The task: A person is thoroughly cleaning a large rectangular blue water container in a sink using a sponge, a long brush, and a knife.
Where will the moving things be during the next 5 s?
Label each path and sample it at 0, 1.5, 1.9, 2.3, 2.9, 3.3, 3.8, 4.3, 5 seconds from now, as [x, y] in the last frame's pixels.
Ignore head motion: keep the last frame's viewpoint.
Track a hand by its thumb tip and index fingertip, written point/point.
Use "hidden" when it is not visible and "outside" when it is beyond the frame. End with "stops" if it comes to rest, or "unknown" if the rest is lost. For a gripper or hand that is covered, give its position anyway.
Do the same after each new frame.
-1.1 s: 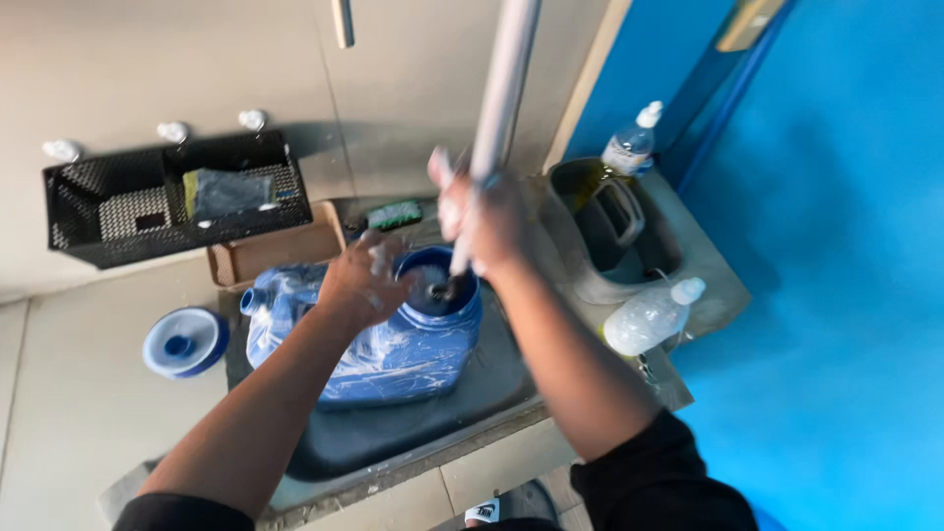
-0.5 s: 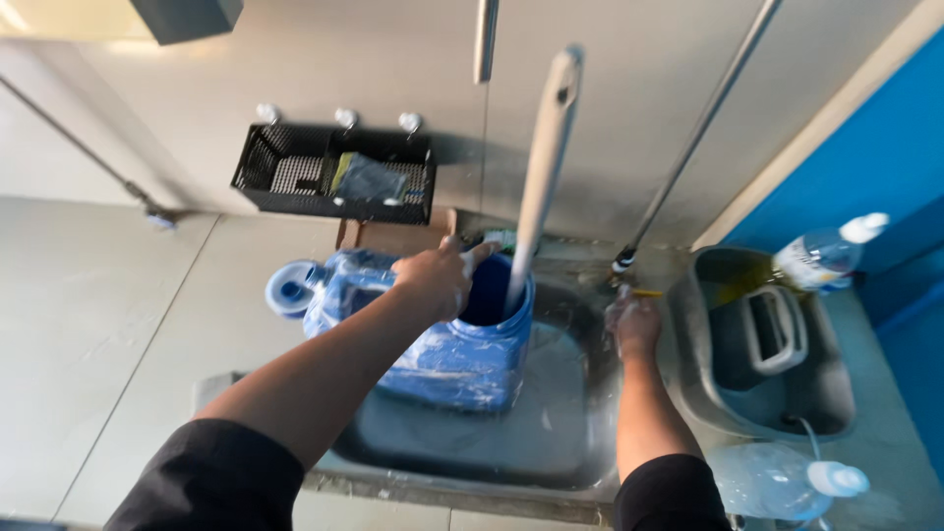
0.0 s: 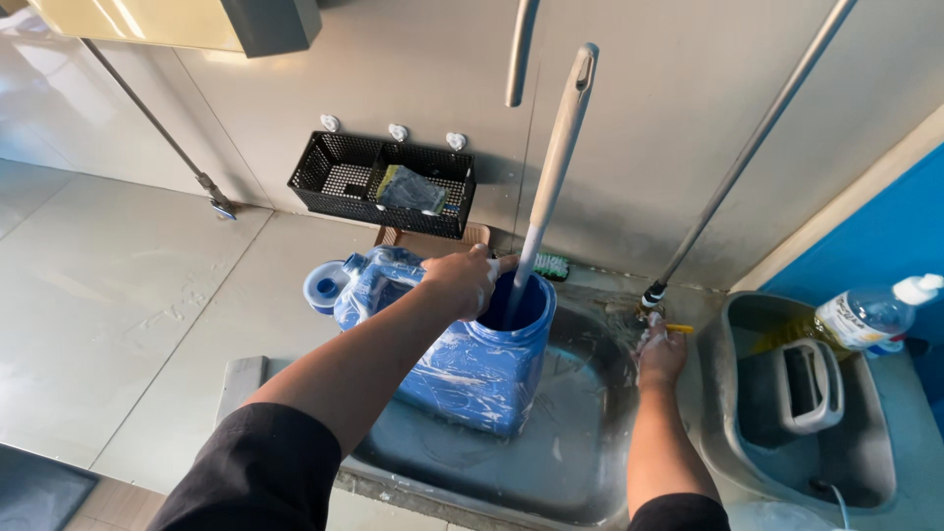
blue rectangular water container: [450, 347] [418, 342] [419, 340] [442, 344] [452, 346] [422, 363] [419, 366] [423, 370] [424, 359]
long brush with beige handle: [540, 214] [540, 214] [540, 214] [540, 214] [540, 214] [527, 375] [559, 373] [547, 367] [503, 371]
left hand: [470, 317]/[483, 295] [447, 293]/[463, 286] [469, 293]/[496, 273] [503, 310]/[524, 294] [502, 317]/[468, 310] [472, 373]/[451, 350] [470, 372]/[451, 347] [463, 373]/[451, 350] [468, 363]/[456, 343]
right hand: [654, 321]/[649, 334] [425, 214]/[460, 245] [506, 231]/[499, 245] [762, 253]/[748, 242] [599, 359]/[604, 292] [490, 363]/[510, 380] [508, 359]/[537, 385] [489, 349]/[518, 379] [471, 353]/[492, 366]

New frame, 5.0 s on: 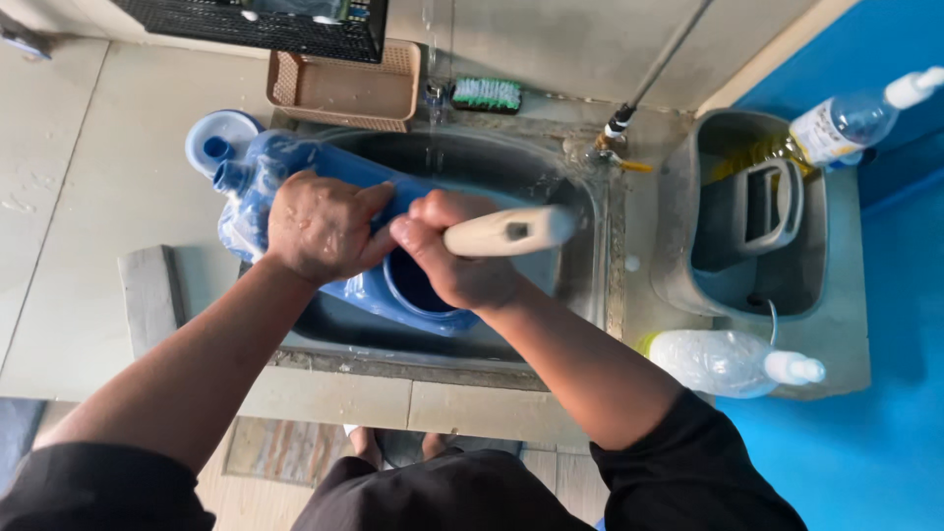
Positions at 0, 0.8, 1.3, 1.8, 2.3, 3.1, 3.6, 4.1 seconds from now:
blue rectangular water container: [354, 236] [359, 228] [356, 230] [342, 235] [352, 248] [355, 280] [341, 269] [346, 255]
long brush with beige handle: [450, 243] [664, 202] [590, 226] [608, 147] [460, 329] [514, 342] [560, 342] [445, 380]
left hand: [407, 235]/[391, 212] [403, 183]/[382, 199] [393, 187]/[387, 199] [383, 191]/[386, 192] [375, 246]/[367, 238] [372, 280]/[375, 254] [365, 276]/[365, 237] [370, 243]/[379, 230]
right hand: [405, 228]/[435, 241] [803, 185]/[866, 146] [680, 128]/[693, 133] [777, 118]/[790, 167] [456, 309]/[449, 327] [500, 372]/[500, 365] [563, 317]/[563, 324] [447, 351]/[463, 380]

